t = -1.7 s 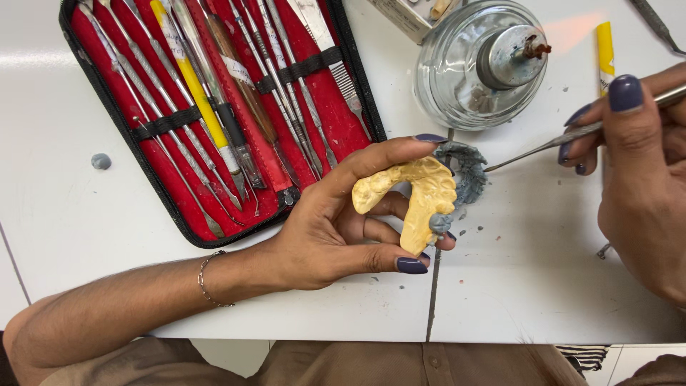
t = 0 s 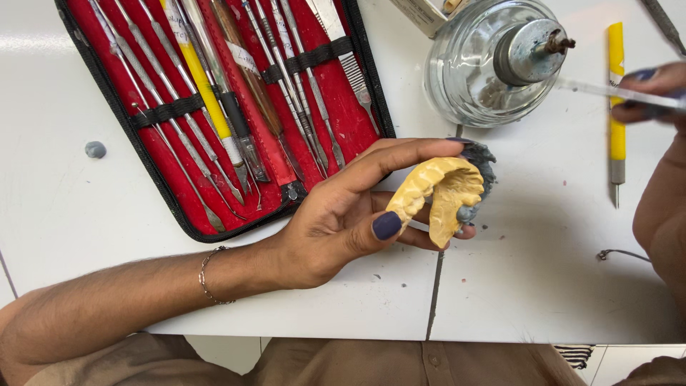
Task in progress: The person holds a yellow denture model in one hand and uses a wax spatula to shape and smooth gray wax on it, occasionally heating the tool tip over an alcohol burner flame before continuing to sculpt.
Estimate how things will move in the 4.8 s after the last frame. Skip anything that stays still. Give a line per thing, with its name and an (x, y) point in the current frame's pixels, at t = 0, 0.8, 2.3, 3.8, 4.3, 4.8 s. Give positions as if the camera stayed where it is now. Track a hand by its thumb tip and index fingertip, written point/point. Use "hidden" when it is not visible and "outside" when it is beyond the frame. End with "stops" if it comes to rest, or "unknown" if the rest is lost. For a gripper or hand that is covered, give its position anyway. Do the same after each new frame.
yellow denture model: (450, 182) (449, 190) (460, 199) (465, 202) stops
metal wax spatula: (638, 98) (564, 274) (575, 298) (573, 302) (570, 300) (578, 295)
left hand: (383, 221)/(440, 151) (387, 224)/(443, 158) (389, 185)/(445, 158) (385, 188)/(451, 160) (391, 186)/(459, 156) (391, 182)/(456, 158)
right hand: outside/(675, 123) (624, 294)/(569, 273) (581, 330)/(573, 318) (576, 336)/(568, 322) (567, 324)/(588, 318) (548, 311)/(555, 305)

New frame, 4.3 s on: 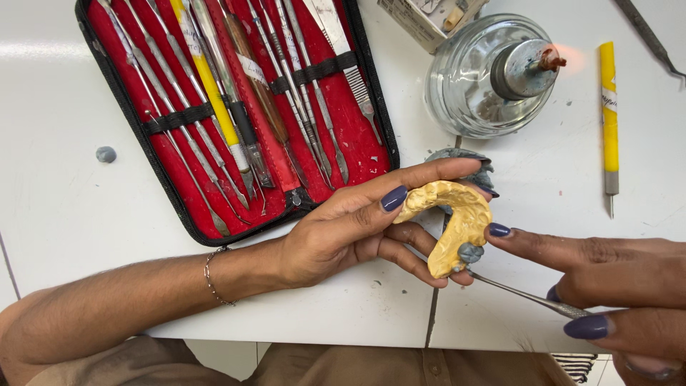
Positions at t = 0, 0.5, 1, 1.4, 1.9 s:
right hand: (563, 333)/(584, 327) (544, 320)/(550, 313) (591, 284)/(576, 297) (570, 289)/(574, 305) (569, 290)/(569, 299)

